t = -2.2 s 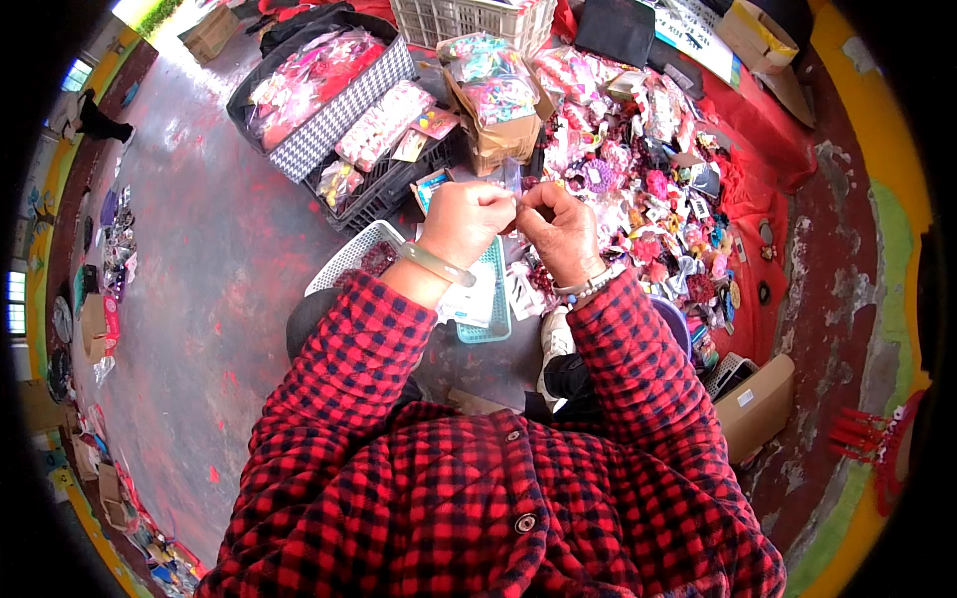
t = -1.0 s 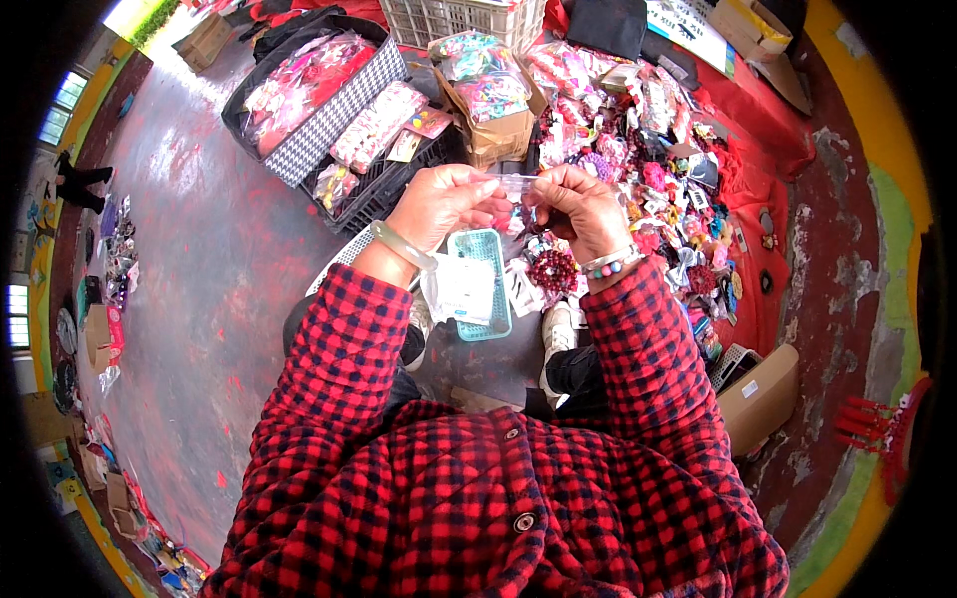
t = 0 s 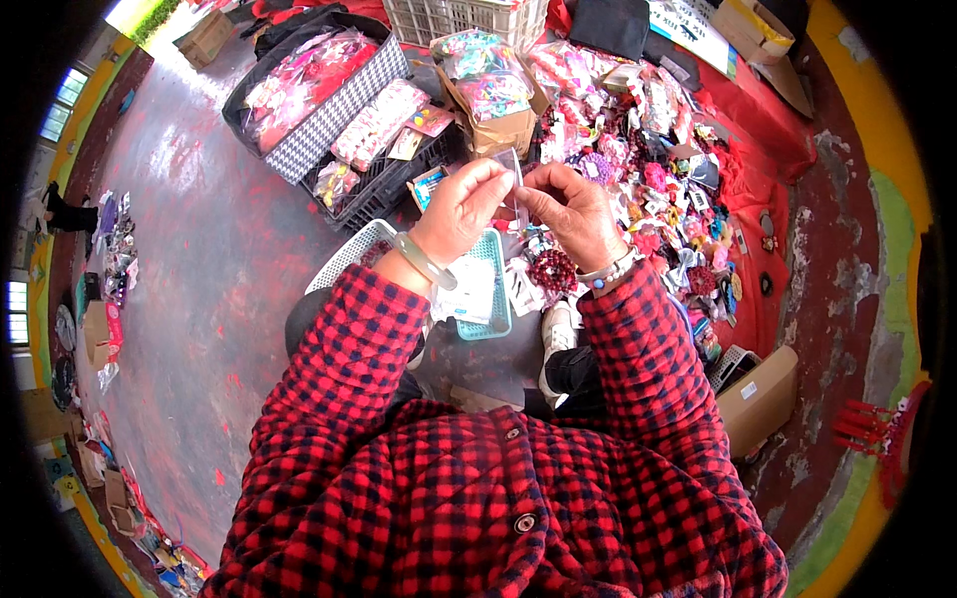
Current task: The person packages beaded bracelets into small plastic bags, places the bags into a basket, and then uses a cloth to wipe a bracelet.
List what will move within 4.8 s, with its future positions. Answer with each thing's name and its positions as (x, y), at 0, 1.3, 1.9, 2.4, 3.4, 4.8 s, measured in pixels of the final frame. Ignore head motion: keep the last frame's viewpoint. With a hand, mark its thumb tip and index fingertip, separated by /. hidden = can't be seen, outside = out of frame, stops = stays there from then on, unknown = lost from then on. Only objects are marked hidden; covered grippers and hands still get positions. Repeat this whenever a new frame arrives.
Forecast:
small clear plastic zip bag: (516, 185) (503, 173) (513, 167) (525, 167) (521, 191) (532, 187)
left hand: (507, 178)/(514, 189) (511, 203)/(507, 212) (520, 193)/(509, 206) (512, 175)/(517, 153) (512, 204)/(512, 172) (517, 188)/(524, 169)
right hand: (520, 195)/(521, 193) (529, 209)/(525, 213) (534, 203)/(532, 204) (529, 196)/(542, 196) (534, 199)/(548, 204) (541, 199)/(553, 197)

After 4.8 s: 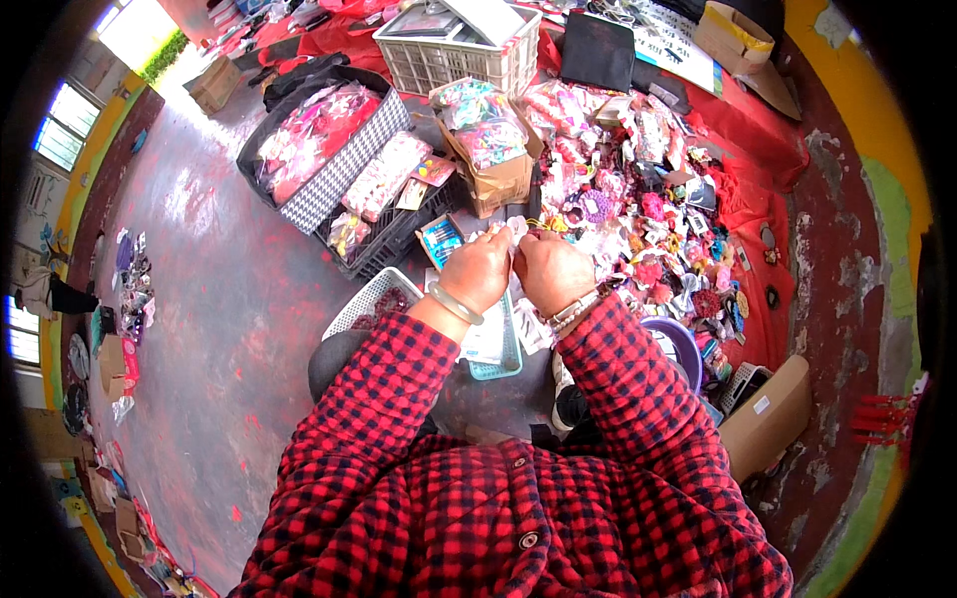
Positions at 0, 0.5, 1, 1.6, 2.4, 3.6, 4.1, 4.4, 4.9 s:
small clear plastic zip bag: (514, 247) (516, 261) (505, 293) (521, 313) (512, 301) (489, 274) stops
dark red beaded bracelet: hidden hidden (546, 237) (531, 251) (518, 233) (487, 265) (493, 274) stops
left hand: (502, 248)/(508, 231) (507, 258)/(510, 248) (490, 276)/(496, 271) (506, 283)/(515, 280) (476, 262)/(496, 259) (471, 249)/(465, 259) (481, 266)/(473, 271) stops
right hand: (523, 257)/(533, 253) (532, 256)/(533, 253) (562, 231)/(549, 211) (545, 229)/(527, 228) (544, 219)/(507, 223) (509, 272)/(495, 251) (502, 273)/(501, 273) (504, 276)/(495, 258) (501, 274)/(494, 263)

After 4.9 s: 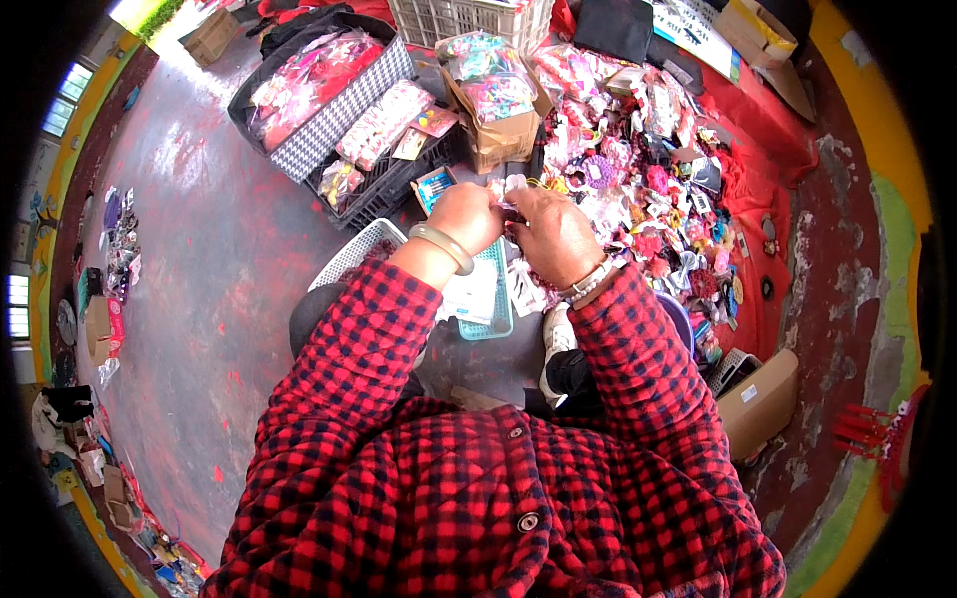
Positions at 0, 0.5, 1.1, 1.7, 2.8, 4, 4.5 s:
small clear plastic zip bag: (507, 212) (507, 216) (516, 215) (516, 212) (513, 206) (530, 202) (533, 208)
dark red beaded bracelet: (511, 218) (510, 225) (518, 223) (514, 209) (516, 214) (535, 216) (540, 221)
left hand: (496, 206)/(489, 211) (495, 200)/(496, 206) (505, 208)/(511, 194) (502, 204)/(511, 195) (490, 195)/(502, 183) (527, 208)/(542, 201) (507, 179)/(541, 183)
right hand: (522, 220)/(514, 207) (514, 223)/(515, 205) (516, 225)/(521, 212) (522, 214)/(531, 206) (520, 202)/(533, 190) (549, 206)/(551, 171) (555, 202)/(558, 172)

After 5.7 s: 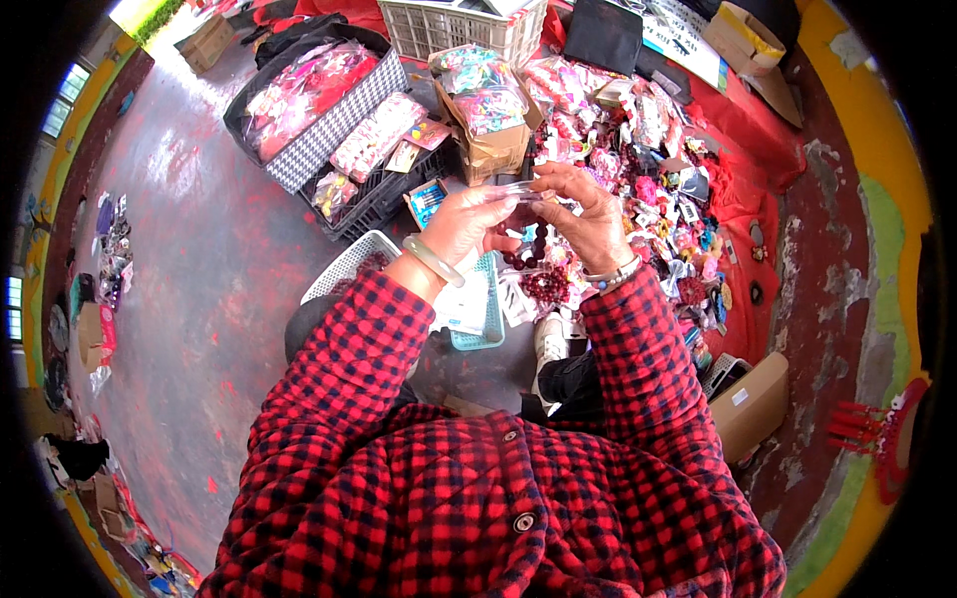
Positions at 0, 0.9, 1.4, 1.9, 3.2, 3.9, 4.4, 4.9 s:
small clear plastic zip bag: (519, 221) (517, 223) (522, 182) (524, 186) (570, 196) (583, 178) (589, 195) (593, 194)
dark red beaded bracelet: (522, 236) (517, 234) (523, 188) (524, 190) (569, 204) (582, 181) (586, 202) (591, 203)
left hand: (507, 198)/(524, 195) (505, 188)/(520, 188) (488, 155)/(500, 151) (495, 158)/(504, 160) (561, 182)/(562, 180) (584, 176)/(583, 170) (591, 178)/(592, 178) (589, 186)/(586, 183)
right hand: (537, 210)/(535, 193) (548, 204)/(543, 184) (557, 185)/(554, 181) (573, 171)/(558, 170) (597, 176)/(585, 181) (610, 174)/(602, 172) (607, 172)/(598, 187) (607, 182)/(599, 192)

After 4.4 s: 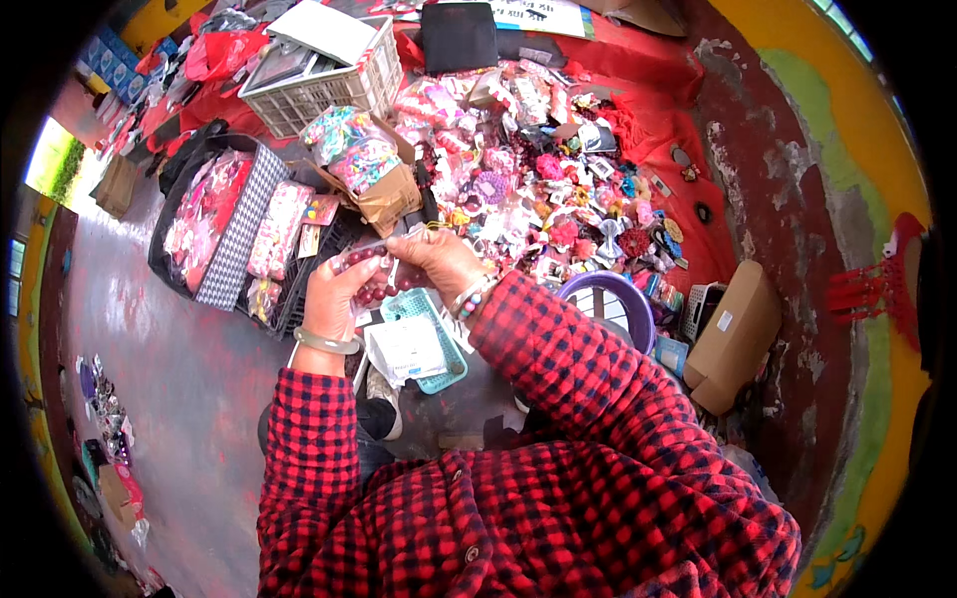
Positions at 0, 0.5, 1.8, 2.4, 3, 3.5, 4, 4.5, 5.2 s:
small clear plastic zip bag: (381, 272) (383, 270) (341, 287) (366, 277) (329, 318) (340, 324) (353, 321) stops
dark red beaded bracelet: (381, 280) (384, 279) (345, 296) (368, 283) (334, 324) (343, 331) (357, 326) stops
left hand: (371, 258)/(378, 253) (373, 266)/(373, 263) (303, 290)/(315, 284) (329, 273)/(350, 265) (298, 313)/(310, 306) (321, 314)/(331, 307) (336, 309)/(352, 301) (318, 304)/(338, 303) (326, 312)/(335, 306)
right hand: (391, 239)/(392, 255) (392, 250)/(390, 262) (364, 243)/(354, 251) (386, 237)/(374, 247) (344, 266)/(336, 262) (335, 313)/(327, 299) (346, 303)/(342, 297) (348, 293)/(341, 287) (340, 294)/(336, 295)

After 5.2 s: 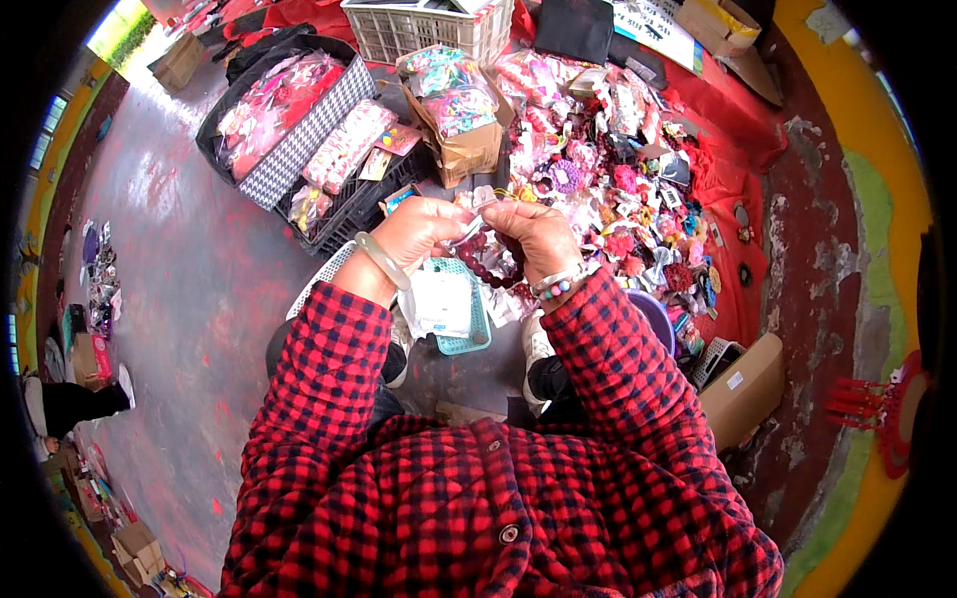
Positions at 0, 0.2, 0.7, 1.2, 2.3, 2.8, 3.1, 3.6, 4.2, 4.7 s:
small clear plastic zip bag: (484, 245) (487, 246) (485, 242) (490, 251) (483, 239) (484, 242) (483, 243) (478, 242) (480, 245) (467, 234)
dark red beaded bracelet: (489, 253) (489, 253) (491, 251) (491, 258) (482, 255) (484, 252) (483, 253) (477, 252) (482, 256) (468, 244)
left hand: (464, 225)/(472, 223) (462, 223)/(471, 219) (460, 214)/(467, 217) (467, 219)/(467, 225) (461, 205)/(463, 205) (460, 205)/(465, 202) (465, 209)/(469, 206) (463, 216)/(466, 211) (466, 217)/(470, 213) (444, 202)/(451, 201)

